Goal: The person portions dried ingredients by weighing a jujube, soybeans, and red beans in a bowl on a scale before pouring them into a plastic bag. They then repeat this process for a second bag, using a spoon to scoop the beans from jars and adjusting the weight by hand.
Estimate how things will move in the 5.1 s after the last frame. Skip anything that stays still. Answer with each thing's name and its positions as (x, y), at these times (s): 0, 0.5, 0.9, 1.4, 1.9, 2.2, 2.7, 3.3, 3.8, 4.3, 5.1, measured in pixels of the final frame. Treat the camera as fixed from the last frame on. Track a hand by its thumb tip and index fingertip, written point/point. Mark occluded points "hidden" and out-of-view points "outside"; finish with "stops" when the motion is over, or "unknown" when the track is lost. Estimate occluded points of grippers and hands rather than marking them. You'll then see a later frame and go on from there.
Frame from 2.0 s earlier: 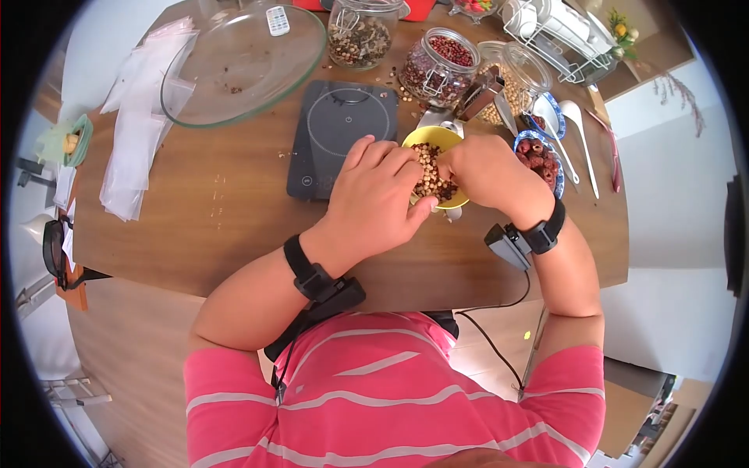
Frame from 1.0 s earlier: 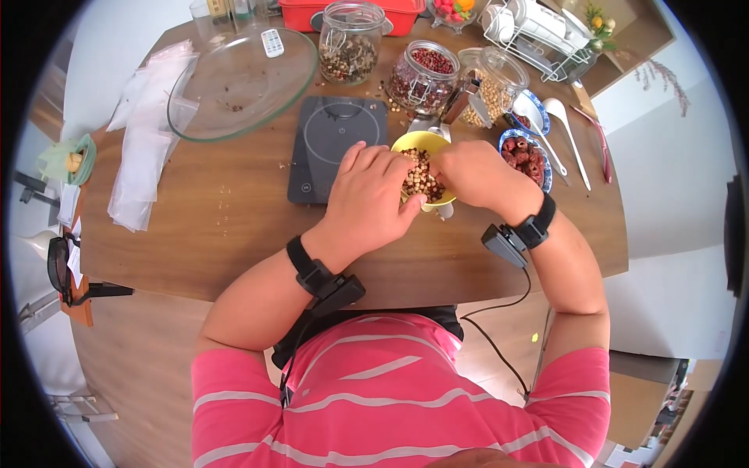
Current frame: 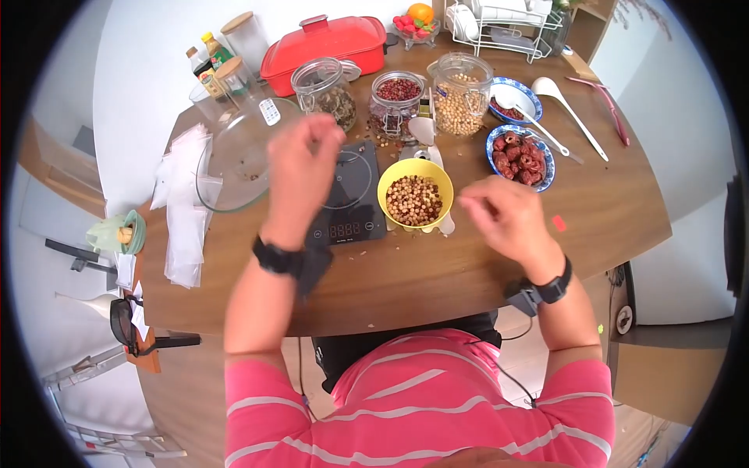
yellow bowl of mixed beans: (415, 194) (415, 194) (415, 194) (415, 195) (402, 210) (417, 201) (402, 198) (404, 196) (396, 188) hidden hidden
white long-handled measuring spoon with ring end: (534, 123) (534, 123) (534, 123) (534, 113) (585, 115) (494, 169) (446, 170) (471, 170) (462, 171) (451, 175) (448, 182)
left hand: (339, 131)/(330, 124) (358, 150)/(354, 133) (404, 241)/(395, 213) (402, 234)/(393, 218) (385, 254)/(376, 236) (394, 240)/(385, 224) (384, 233)/(375, 216) (383, 235)/(375, 217) (379, 228)/(369, 211) unknown
right hand: (467, 202)/(468, 196) (594, 182)/(597, 164) (567, 166)/(566, 139) (559, 128)/(558, 129) (631, 138)/(622, 136) (551, 155)/(547, 152) (449, 175)/(447, 167) (478, 168)/(478, 163) (469, 164)/(469, 163) (462, 164)/(459, 164) (458, 177)/(455, 173)

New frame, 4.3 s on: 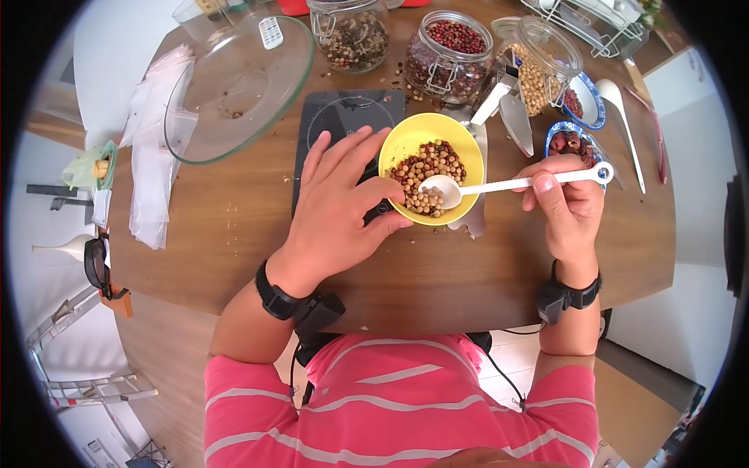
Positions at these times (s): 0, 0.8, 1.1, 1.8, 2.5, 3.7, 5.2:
white long-handled measuring spoon with ring end: (517, 184) (514, 194) (510, 190) (508, 190) (551, 175) (598, 197) (514, 159)
right hand: (538, 176)/(532, 172) (530, 194)/(526, 184) (529, 187)/(523, 180) (526, 182)/(518, 181) (589, 156)/(580, 159) (640, 190)/(629, 183) (536, 149)/(529, 147)

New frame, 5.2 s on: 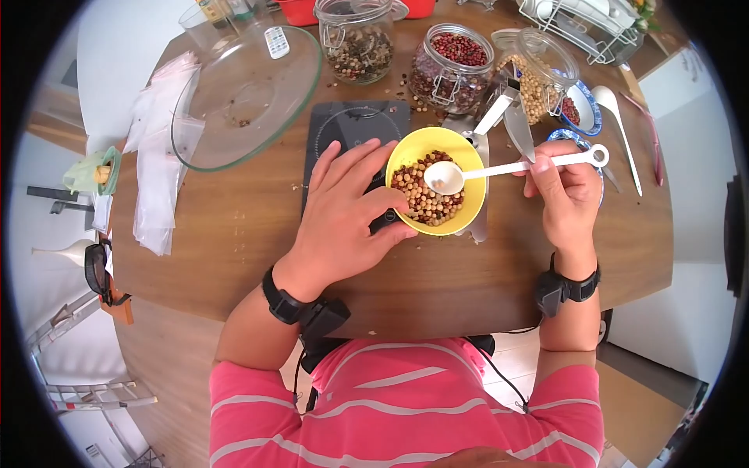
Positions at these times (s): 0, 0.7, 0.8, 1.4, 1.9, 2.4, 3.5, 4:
white long-handled measuring spoon with ring end: (516, 167) (504, 178) (502, 179) (509, 169) (516, 172) (507, 177) (644, 102) (648, 119)
right hand: (536, 157)/(530, 155) (516, 175)/(510, 169) (514, 176)/(507, 171) (531, 152)/(521, 154) (535, 161)/(527, 159) (529, 159)/(518, 162) (669, 107)/(659, 107) (671, 135)/(662, 126)

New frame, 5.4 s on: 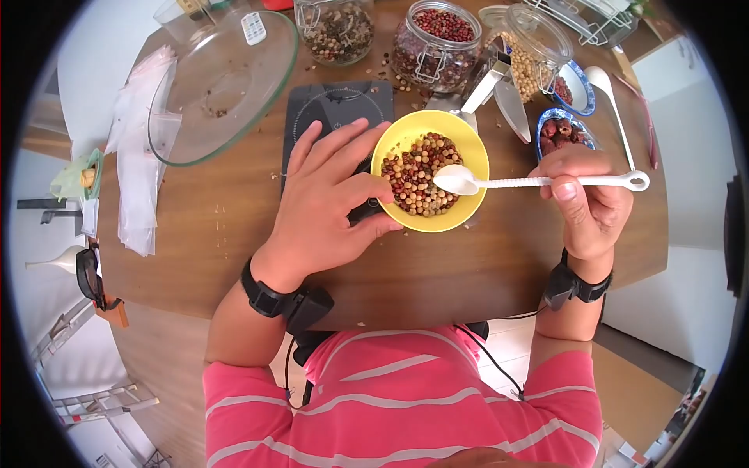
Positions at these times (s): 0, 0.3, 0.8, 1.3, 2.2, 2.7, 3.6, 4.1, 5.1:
yellow bowl of mixed beans: (429, 171) (425, 167) (424, 166) (424, 167) (425, 168) (424, 167) (422, 165) (418, 156) (425, 166)
white long-handled measuring spoon with ring end: (541, 181) (523, 183) (514, 172) (501, 170) (493, 159) (498, 151) (498, 161) (511, 165) (522, 156)
right hand: (555, 184)/(555, 174) (529, 187)/(532, 176) (532, 167)/(526, 162) (529, 154)/(519, 154) (526, 132)/(514, 138) (523, 133)/(511, 132) (520, 150)/(509, 152) (529, 159)/(519, 155) (556, 119)/(545, 126)

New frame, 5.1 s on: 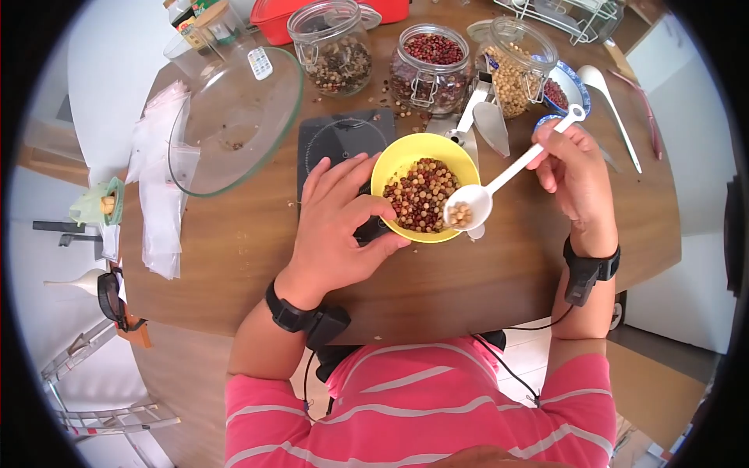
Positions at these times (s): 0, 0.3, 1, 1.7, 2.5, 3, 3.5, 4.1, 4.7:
yellow bowl of mixed beans: (425, 187) (424, 187) (440, 209) (434, 193) (427, 190) (417, 180) (415, 178) stops
white long-handled measuring spoon with ring end: (516, 167) (602, 125) (608, 76) (554, 185) (524, 178) (508, 175) (491, 165) (481, 167) (481, 167)
right hand: (544, 127)/(535, 136) (633, 119)/(622, 119) (627, 89)/(622, 81) (585, 192)/(584, 176) (536, 181)/(538, 173) (517, 176)/(518, 169) (512, 155)/(505, 152) (505, 151)/(499, 149) (506, 147)/(498, 147)

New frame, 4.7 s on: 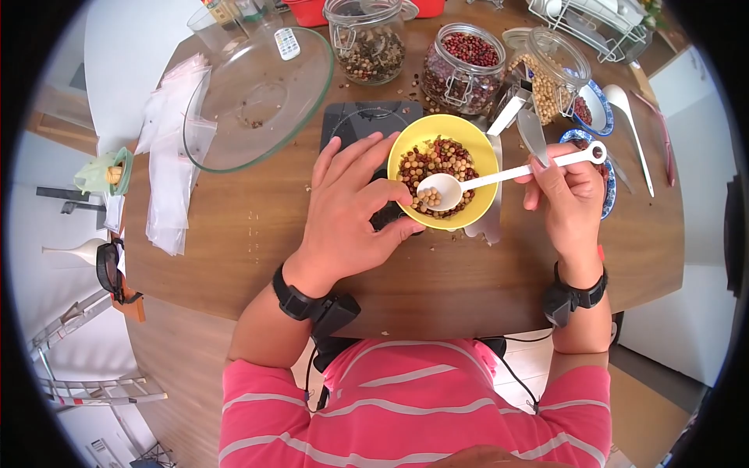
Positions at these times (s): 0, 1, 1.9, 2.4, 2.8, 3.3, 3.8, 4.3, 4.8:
yellow bowl of mixed beans: (442, 172) (442, 173) (444, 174) (428, 158) (457, 191) (470, 207) (451, 188) (447, 186) (444, 182)
white long-handled measuring spoon with ring end: (511, 173) (505, 179) (515, 173) (638, 129) (625, 90) (647, 169) (563, 191) (562, 189) (551, 192)
left hand: (414, 225)/(401, 201) (413, 226)/(402, 201) (414, 223)/(403, 201) (405, 217)/(386, 194) (425, 250)/(413, 221) (428, 251)/(421, 226) (414, 237)/(403, 211) (414, 237)/(400, 213) (413, 233)/(397, 209)
right hand: (538, 157)/(529, 155) (530, 166)/(524, 162) (547, 146)/(537, 150) (669, 130)/(657, 127) (635, 91)/(630, 88) (692, 198)/(680, 179) (575, 196)/(577, 186) (579, 196)/(582, 183) (557, 197)/(561, 187)

